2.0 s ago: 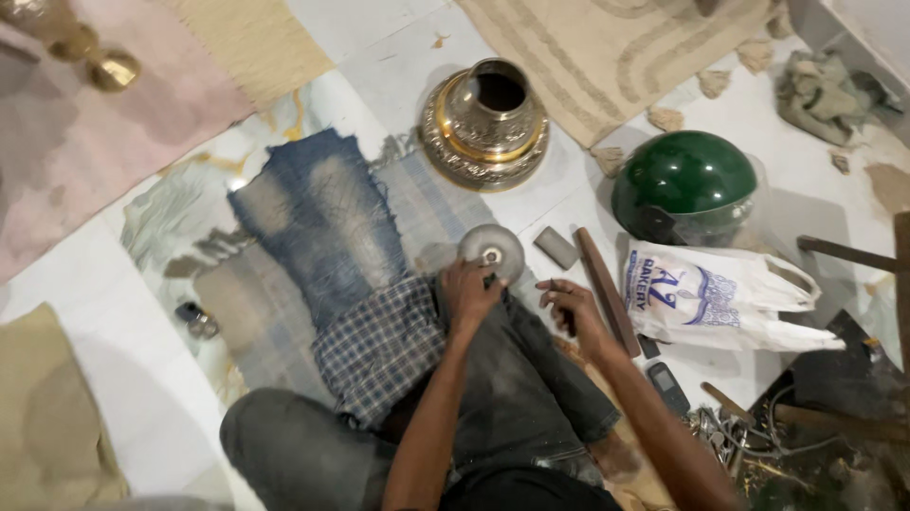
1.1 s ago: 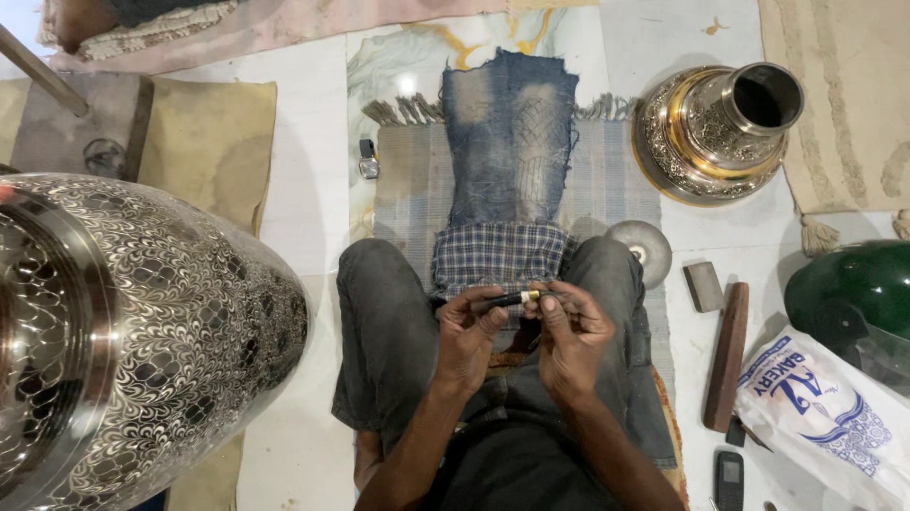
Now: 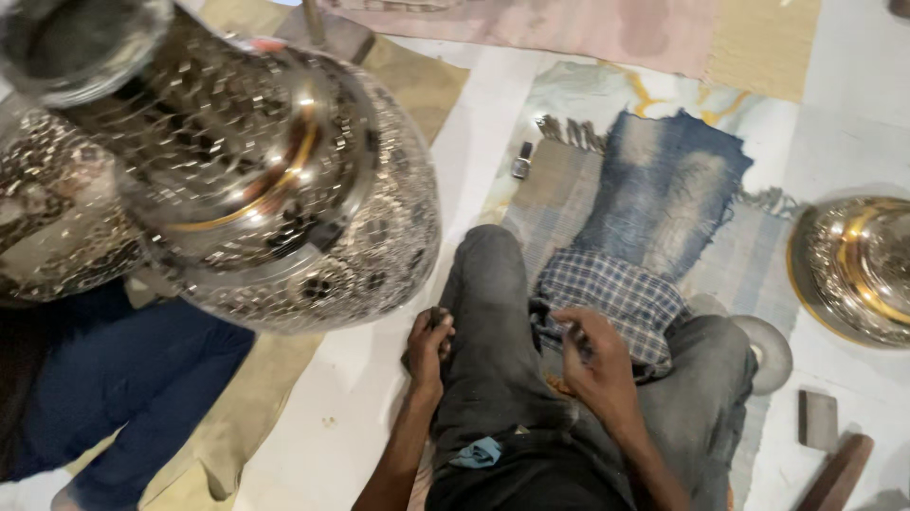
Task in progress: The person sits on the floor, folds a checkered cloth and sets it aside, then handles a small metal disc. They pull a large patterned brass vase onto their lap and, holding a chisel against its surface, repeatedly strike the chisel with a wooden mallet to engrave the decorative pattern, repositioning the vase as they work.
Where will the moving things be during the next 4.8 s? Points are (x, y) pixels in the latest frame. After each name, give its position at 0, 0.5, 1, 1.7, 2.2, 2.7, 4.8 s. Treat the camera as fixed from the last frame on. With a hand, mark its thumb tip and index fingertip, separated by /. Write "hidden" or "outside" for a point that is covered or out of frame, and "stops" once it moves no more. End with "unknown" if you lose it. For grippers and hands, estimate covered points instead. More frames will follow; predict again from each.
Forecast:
large patterned brass vase: (277, 192) (281, 217) (308, 205) (428, 260) (502, 286) (543, 293) (637, 251)
small dark metal chisel: (438, 318) (354, 347) (359, 356) (327, 338) (303, 325) (340, 185) hidden
left hand: (446, 316)/(445, 310) (340, 332)/(349, 317) (334, 333)/(352, 319) (312, 316)/(337, 285) (294, 326)/(314, 311) (342, 178)/(361, 181) unknown
right hand: (570, 335)/(560, 310) (82, 159)/outside (15, 102)/(107, 81) (455, 300)/(499, 337) (716, 377)/(733, 402) (838, 422)/(808, 390) (813, 42)/(796, 53)

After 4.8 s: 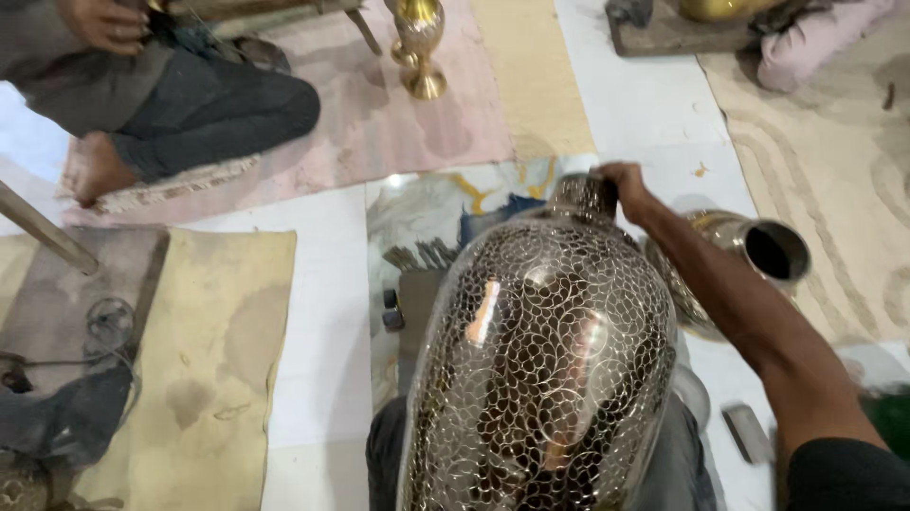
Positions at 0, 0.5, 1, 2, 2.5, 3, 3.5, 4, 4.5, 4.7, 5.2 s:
large patterned brass vase: (540, 372) (573, 392) (571, 381) (571, 392) stops
right hand: (590, 161)/(581, 169) (622, 191)/(599, 183) (700, 477)/(668, 450) outside outside outside outside/(745, 502) outside outside/(732, 508) outside outside

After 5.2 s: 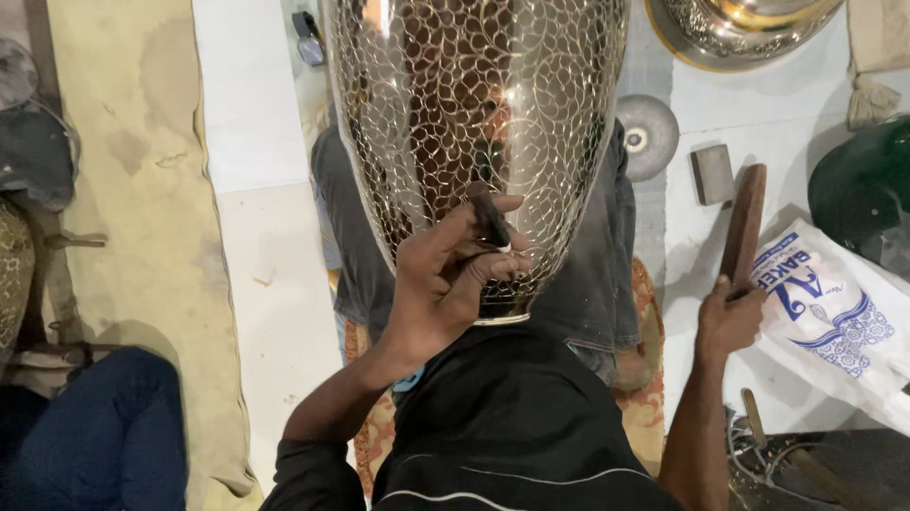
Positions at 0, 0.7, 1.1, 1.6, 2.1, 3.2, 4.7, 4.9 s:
small dark metal chisel: (489, 220) (529, 262) (542, 288) hidden hidden (528, 279) hidden hidden
wooden stick mallet: (741, 248) (616, 222) (596, 224) (611, 256) (616, 252) (501, 158) (528, 253) (495, 262)
left hand: (502, 252)/(511, 205) (524, 269)/(535, 241) (519, 294)/(536, 256) (508, 297)/(514, 262) (510, 298)/(516, 268) (512, 286)/(518, 260) (504, 301)/(510, 291) (504, 303)/(511, 288)
right hand: (723, 269)/(743, 278) (612, 273)/(641, 278) (665, 277)/(676, 242) (750, 300)/(765, 264) (768, 304)/(769, 257) (706, 306)/(715, 273) (651, 291)/(671, 264) (663, 298)/(680, 265)

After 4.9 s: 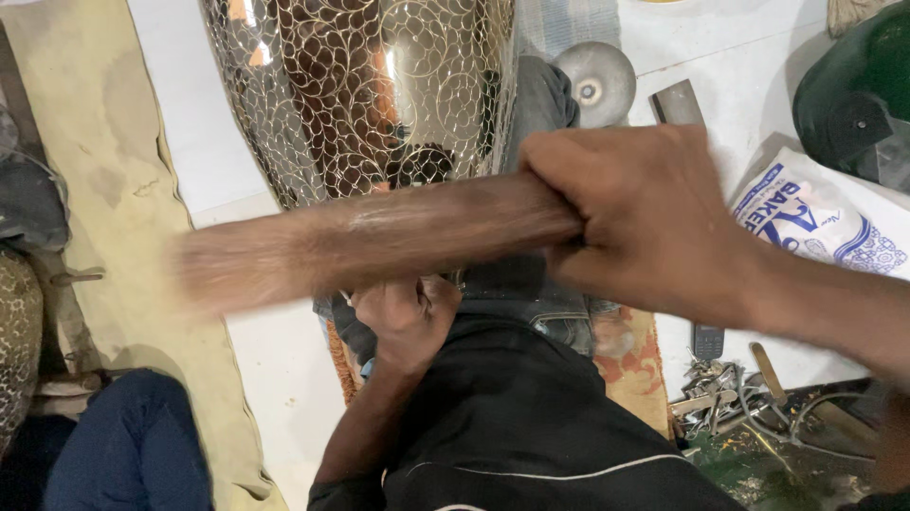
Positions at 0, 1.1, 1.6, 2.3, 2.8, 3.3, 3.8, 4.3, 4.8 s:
wooden stick mallet: (427, 234) (464, 187) (495, 196) (513, 207) (523, 185) (526, 190) (504, 201) (511, 198) (549, 193)
left hand: (422, 274)/(423, 257) (422, 279)/(431, 236) (423, 274)/(433, 223) (428, 272)/(441, 232) (419, 276)/(425, 221) (410, 274)/(419, 221) (414, 277)/(416, 234) (412, 277)/(415, 239) (416, 279)/(418, 232)
right hand: (555, 240)/(554, 197) (570, 223)/(592, 189) (586, 233)/(596, 198) (597, 243)/(611, 206) (604, 222)/(618, 201) (608, 217)/(623, 190) (601, 236)/(612, 201) (599, 227)/(605, 199) (593, 226)/(602, 203)

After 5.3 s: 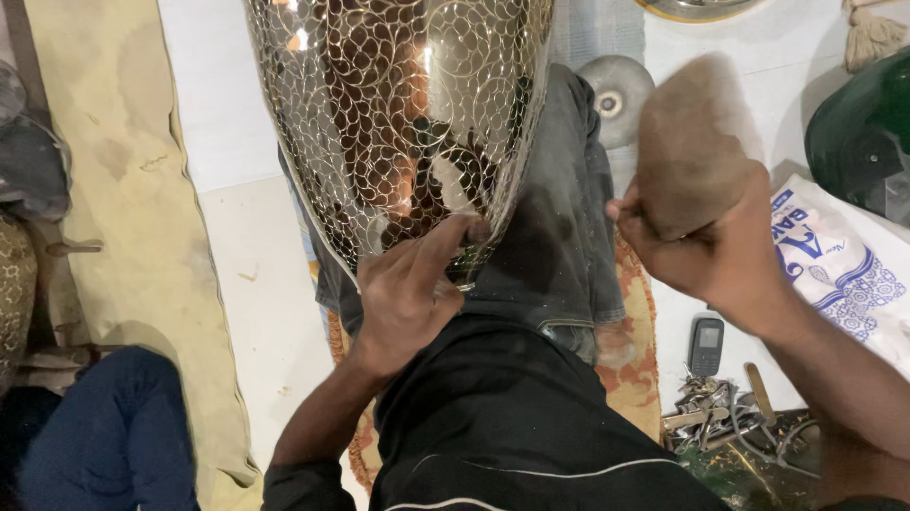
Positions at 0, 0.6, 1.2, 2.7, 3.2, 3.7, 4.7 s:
small dark metal chisel: (476, 231) (485, 231) (495, 231) (453, 233) (513, 248) (491, 184) (507, 244)
wooden stick mallet: (692, 153) (595, 229) (617, 226) (625, 238) (575, 240) (637, 231) (606, 268)
left hand: (436, 271)/(453, 213) (436, 269)/(462, 213) (443, 268)/(478, 208) (427, 252)/(464, 207) (447, 263)/(501, 224) (460, 226)/(486, 166) (459, 253)/(516, 218)
right hand: (648, 241)/(660, 212) (654, 254)/(667, 228) (655, 271)/(662, 244) (535, 294)/(554, 283) (582, 293)/(598, 277) (588, 287)/(601, 286) (603, 294)/(618, 299)

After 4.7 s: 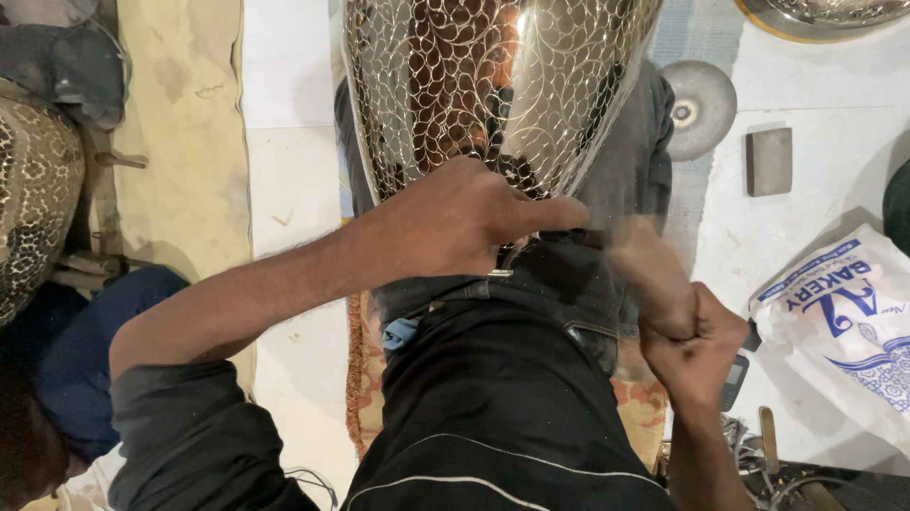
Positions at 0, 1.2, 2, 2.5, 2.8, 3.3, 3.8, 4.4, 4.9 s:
wooden stick mallet: (655, 281) (720, 288) (652, 275) (681, 276) (631, 249) (712, 264) (660, 265) (654, 262) (692, 272)
left hand: (515, 236)/(586, 209) (511, 230)/(598, 211) (501, 227)/(593, 208) (495, 232)/(577, 203) (492, 231)/(581, 193) (488, 224)/(585, 202) (488, 220)/(589, 207) (492, 215)/(593, 205) (496, 222)/(598, 207)
right hand: (646, 307)/(662, 315) (646, 306)/(658, 306) (644, 307)/(659, 314) (637, 303)/(654, 317) (616, 302)/(632, 293) (665, 291)/(683, 313) (649, 294)/(654, 301) (641, 297)/(649, 296) (638, 292)/(660, 319)

